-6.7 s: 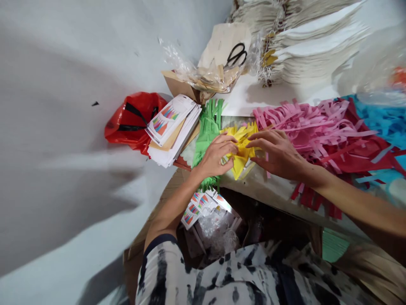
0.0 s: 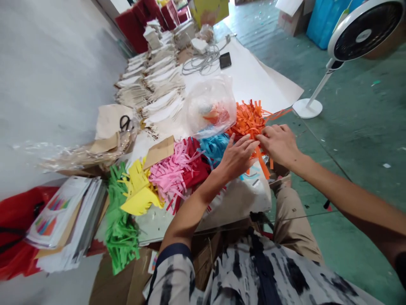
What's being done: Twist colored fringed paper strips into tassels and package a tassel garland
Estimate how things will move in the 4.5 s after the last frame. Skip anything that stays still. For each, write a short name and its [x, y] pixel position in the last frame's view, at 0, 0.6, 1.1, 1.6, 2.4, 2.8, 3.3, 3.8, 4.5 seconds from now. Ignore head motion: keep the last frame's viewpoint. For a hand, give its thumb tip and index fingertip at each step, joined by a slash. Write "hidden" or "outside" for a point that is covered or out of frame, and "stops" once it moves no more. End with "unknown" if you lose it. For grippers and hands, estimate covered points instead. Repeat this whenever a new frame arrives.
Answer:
orange fringed paper strip: [252, 140] [249, 135] [251, 139] [247, 123] [280, 93] [302, 170] [319, 243] [303, 198] [298, 162]
left hand: [254, 157]/[260, 149] [235, 136]/[234, 137] [243, 149]/[240, 146] [231, 121]/[228, 121] [229, 115]/[239, 118] [292, 146]/[276, 149] [345, 233]/[310, 216] [306, 169]/[290, 172] [263, 153]/[265, 157]
right hand: [260, 141]/[258, 142] [255, 124]/[256, 126] [263, 140]/[261, 141] [252, 103]/[251, 102] [325, 55]/[323, 57] [340, 159]/[337, 161] [347, 216]/[294, 194] [328, 193]/[334, 182] [337, 171]/[312, 166]

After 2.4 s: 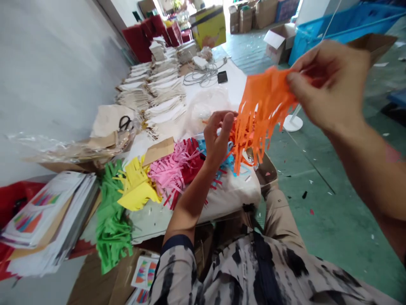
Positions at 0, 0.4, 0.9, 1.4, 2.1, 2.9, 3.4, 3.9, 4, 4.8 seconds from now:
orange fringed paper strip: [265, 102] [282, 156] [293, 206] [284, 181] [280, 155] [267, 186] [263, 191] [259, 189] stops
left hand: [230, 114]/[236, 118] [274, 138]/[263, 142] [308, 192]/[288, 189] [284, 156]/[274, 162] [254, 149]/[256, 153] [262, 206]/[267, 193] [257, 206]/[255, 201] [252, 194]/[246, 191] [249, 191]/[245, 191] [245, 186]/[242, 184]
right hand: [291, 79]/[290, 81] [304, 146]/[304, 149] [308, 180]/[277, 175] [299, 173]/[305, 169] [306, 160]/[290, 158] [277, 201]/[271, 200] [275, 200]/[271, 198] [269, 190]/[273, 192] [269, 189]/[272, 191] [268, 184]/[275, 191]

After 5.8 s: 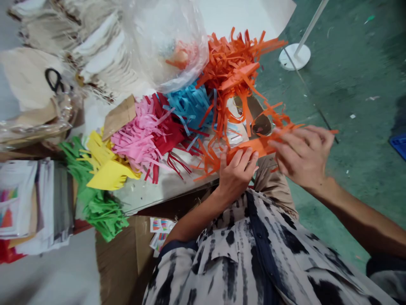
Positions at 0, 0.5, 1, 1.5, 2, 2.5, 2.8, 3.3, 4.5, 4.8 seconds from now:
orange fringed paper strip: [256, 146] [249, 149] [259, 146] [256, 148] [253, 158] [252, 155] [252, 155] [258, 154] [257, 162] [258, 161]
left hand: [256, 165]/[258, 154] [240, 169]/[246, 164] [248, 163]/[248, 155] [248, 165]/[248, 159] [248, 173]/[247, 164] [241, 155]/[237, 158] [241, 154]/[235, 157] [249, 158]/[256, 158] [249, 170]/[246, 166] [244, 161]/[240, 162]
right hand: [273, 150]/[265, 142] [263, 163]/[254, 150] [337, 116]/[335, 105] [275, 162]/[270, 156] [267, 166]/[261, 163] [264, 151]/[266, 153] [262, 148]/[265, 152] [271, 155]/[261, 153] [271, 164]/[270, 162] [271, 161]/[273, 162]

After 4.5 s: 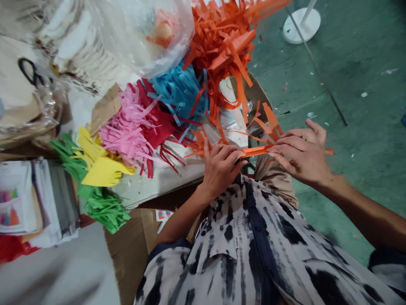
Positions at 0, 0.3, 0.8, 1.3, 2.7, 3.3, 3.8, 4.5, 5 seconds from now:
orange fringed paper strip: [255, 152] [256, 150] [259, 149] [251, 150] [259, 152] [258, 152] [253, 154] [264, 160] [262, 173]
left hand: [246, 160]/[243, 156] [241, 151]/[236, 153] [241, 150]/[244, 149] [234, 157]/[241, 156] [248, 154]/[244, 155] [243, 152]/[241, 154] [236, 164]/[248, 157] [261, 165]/[260, 163] [270, 162]/[258, 165]
right hand: [270, 153]/[269, 151] [270, 149]/[272, 150] [275, 147]/[276, 139] [273, 155]/[267, 151] [275, 150]/[275, 148] [274, 148]/[278, 147] [269, 158]/[262, 157] [276, 152]/[266, 152] [266, 144]/[258, 144]

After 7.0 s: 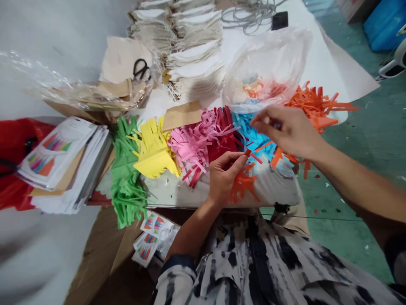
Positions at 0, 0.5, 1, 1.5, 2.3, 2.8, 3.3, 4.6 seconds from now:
orange fringed paper strip: [243, 181] [255, 182] [266, 193] [277, 197] [301, 215] [310, 215] [313, 214] outside
left hand: [249, 156]/[247, 156] [269, 177]/[270, 177] [284, 188]/[286, 188] [296, 194]/[293, 196] [330, 213]/[321, 212] [335, 213]/[329, 214] [337, 216]/[331, 204] [294, 157]/[292, 155]
right hand: [251, 123]/[251, 125] [278, 174]/[276, 177] [291, 188]/[288, 189] [307, 194]/[309, 197] [334, 213]/[338, 218] [340, 217]/[341, 222] [348, 219]/[344, 216] outside

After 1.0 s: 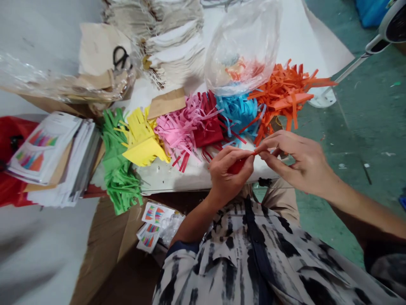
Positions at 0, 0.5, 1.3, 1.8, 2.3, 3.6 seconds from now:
orange fringed paper strip: [240, 163] [251, 165] [271, 177] [279, 177] [282, 177] outside
left hand: [255, 156]/[257, 156] [266, 160]/[265, 162] [293, 171]/[287, 173] [299, 172]/[295, 175] [302, 176]/[299, 167] [273, 133]/[272, 131]
right hand: [262, 155]/[258, 155] [275, 158]/[277, 162] [297, 172]/[300, 175] [302, 175]/[304, 180] [307, 175]/[307, 175] outside/[373, 77]

